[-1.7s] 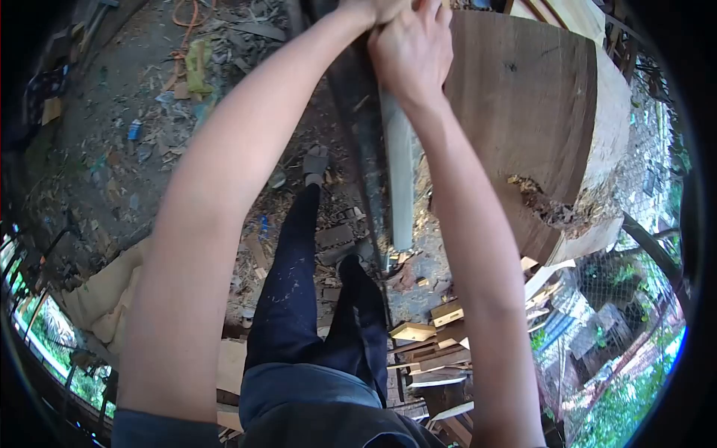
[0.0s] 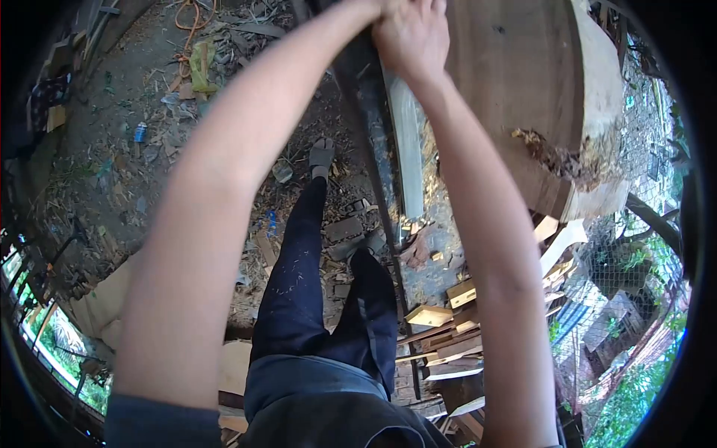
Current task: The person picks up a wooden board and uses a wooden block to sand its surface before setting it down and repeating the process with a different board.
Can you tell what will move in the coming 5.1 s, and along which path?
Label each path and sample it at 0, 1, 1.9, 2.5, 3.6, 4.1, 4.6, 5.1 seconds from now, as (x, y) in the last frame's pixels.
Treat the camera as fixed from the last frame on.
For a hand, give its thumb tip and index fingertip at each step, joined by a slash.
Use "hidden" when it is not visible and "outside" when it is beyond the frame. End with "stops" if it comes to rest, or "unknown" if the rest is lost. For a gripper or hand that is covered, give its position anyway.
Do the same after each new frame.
narrow grey wooden board: (404, 129) (393, 92) (381, 91) (544, 133) hidden hidden hidden hidden
wide pale wooden board: (557, 250) (557, 250) (557, 250) (557, 250) (562, 255) (553, 334) (424, 234) (413, 152)
left hand: outside (378, 220)/(393, 201) (376, 156)/(399, 164) (394, 108)/(402, 124) (415, 75)/(447, 56) (470, 343)/(480, 305) (418, 242)/(418, 235) (409, 171)/(400, 170)
right hand: (389, 3)/outside (414, 228)/(448, 212) (385, 214)/(444, 165) (533, 250)/(561, 237) (492, 294)/(525, 298) (435, 392)/(480, 383) (398, 352)/(453, 333) (403, 300)/(461, 274)

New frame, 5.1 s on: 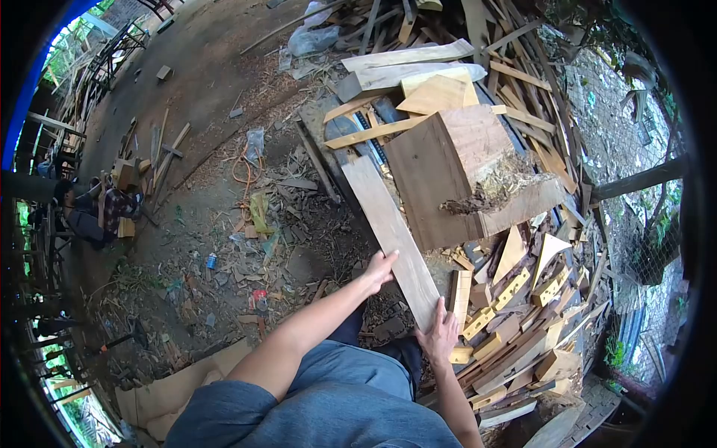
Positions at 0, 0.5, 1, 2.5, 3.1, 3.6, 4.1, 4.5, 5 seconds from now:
wide pale wooden board: (394, 240) (404, 253) (412, 269) (418, 273) (410, 262) stops
wooden sanding block: (460, 300) (460, 300) (460, 300) (490, 314) (447, 324) (375, 205) (441, 321) (384, 195) (447, 312)
left hand: (397, 251)/(395, 254) (408, 268)/(398, 276) (404, 267)/(395, 275) (428, 301)/(420, 308) (474, 345)/(468, 338) (405, 222)/(401, 214) (470, 347)/(459, 340) (415, 212)/(410, 210) (477, 335)/(465, 331)
right hand: (417, 331)/(444, 298) (427, 342)/(450, 309) (447, 319)/(470, 307) (481, 334)/(501, 323) (447, 352)/(453, 341) (388, 242)/(391, 230) (445, 354)/(450, 339) (398, 232)/(404, 210) (450, 348)/(453, 336)

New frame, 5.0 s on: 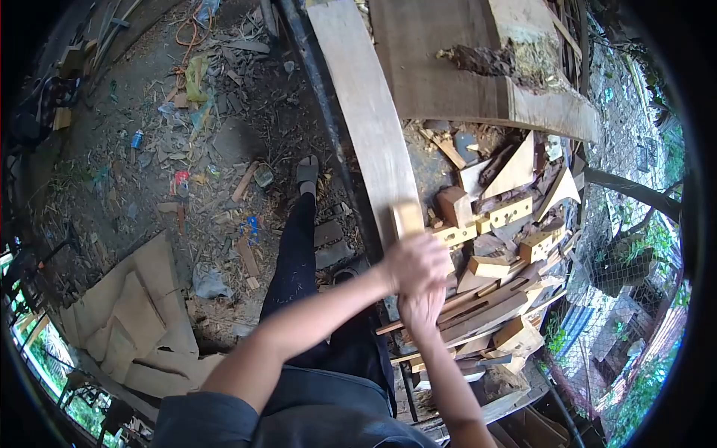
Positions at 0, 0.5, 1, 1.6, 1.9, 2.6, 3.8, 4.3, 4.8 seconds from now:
wooden sanding block: (411, 230) (391, 107) (383, 158) (352, 52) (370, 184) (442, 206) (376, 182) (381, 158) (387, 161)
left hand: (455, 281)/(435, 267) (446, 154)/(415, 147) (432, 215)/(405, 202) (403, 84)/(380, 85) (423, 234)/(410, 221) (354, 230)/(348, 220) (365, 237)/(362, 238) (377, 215)/(367, 222) (375, 224)/(370, 232)
right hand: (405, 285)/(412, 268) (391, 176)/(403, 154) (381, 228)/(388, 212) (360, 124)/(372, 101) (383, 250)/(388, 230) (425, 235)/(459, 210) (377, 225)/(401, 192) (386, 201)/(407, 164) (388, 207)/(413, 170)

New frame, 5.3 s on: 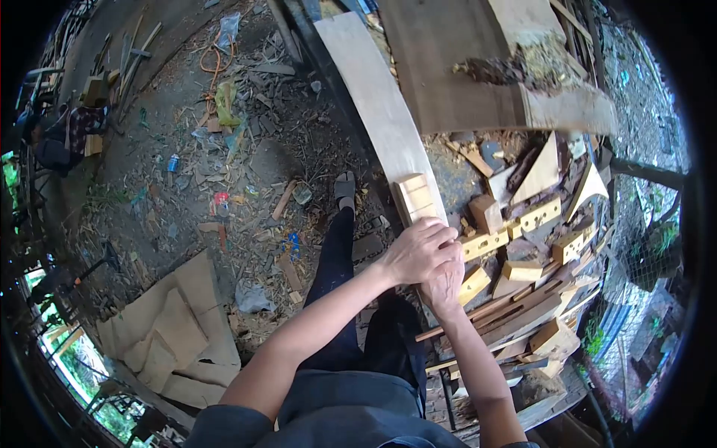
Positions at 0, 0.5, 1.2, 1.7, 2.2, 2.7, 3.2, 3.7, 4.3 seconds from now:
wooden sanding block: (418, 208) (357, 24) (394, 106) (404, 189) (358, 71) (403, 152) (345, 37) (350, 59) (417, 198)
left hand: (457, 262)/(456, 249) (400, 46)/(396, 46) (441, 151)/(434, 139) (380, 163)/(356, 134) (381, 160)/(364, 134) (382, 164)/(367, 137) (381, 163)/(365, 136) (373, 164)/(370, 142) (371, 184)/(362, 146)
right hand: (419, 255)/(427, 231) (373, 79)/(376, 59) (404, 180)/(411, 158) (407, 237)/(400, 195) (368, 114)/(358, 71) (407, 190)/(401, 151) (348, 69)/(335, 32) (362, 96)/(345, 59) (418, 239)/(414, 207)

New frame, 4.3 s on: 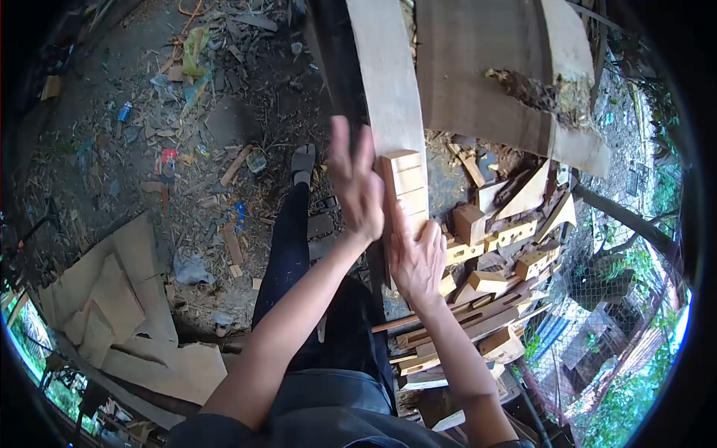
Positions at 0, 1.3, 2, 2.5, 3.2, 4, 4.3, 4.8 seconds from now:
wooden sanding block: (406, 196) hidden (408, 116) (399, 28) (390, 35) (378, 44) (392, 27) (382, 4)
left hand: (374, 178)/(366, 128) outside/(421, 1) (444, 176)/(446, 161) (432, 80)/(437, 69) outside (418, 88)/(421, 81) (425, 71)/(428, 69) (412, 43)/(413, 40)
right hand: (398, 241)/(401, 206) (390, 10)/outside (401, 191)/(423, 158) (393, 100)/(418, 60) (366, 19)/outside (384, 116)/(397, 92) (388, 98)/(404, 73) (382, 70)/(400, 39)

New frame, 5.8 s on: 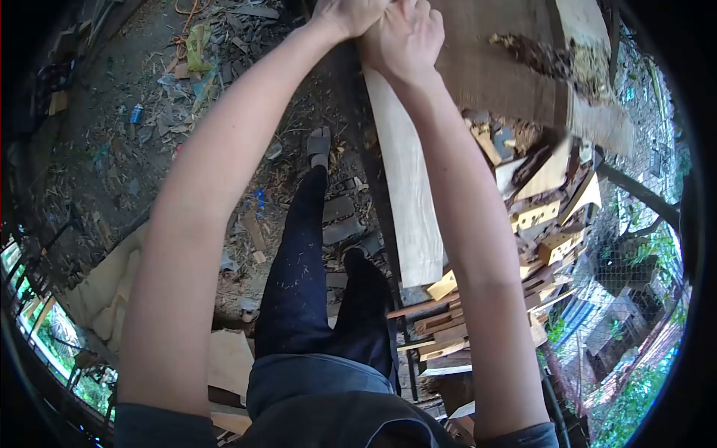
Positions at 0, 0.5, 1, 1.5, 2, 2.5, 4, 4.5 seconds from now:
wooden sanding block: (415, 199) (417, 225) (419, 204) (420, 180) (420, 177) (420, 174) hidden (417, 239)
left hand: outside (438, 276)/(436, 263) outside (439, 233)/(439, 220) (402, 1)/outside (437, 225)/(438, 209) outside (435, 283)/(437, 270)
right hand: (372, 21)/outside (407, 275)/(422, 258) (369, 27)/(380, 3) (406, 241)/(425, 220) (375, 37)/(390, 9) (407, 231)/(425, 213) outside (406, 287)/(421, 269)

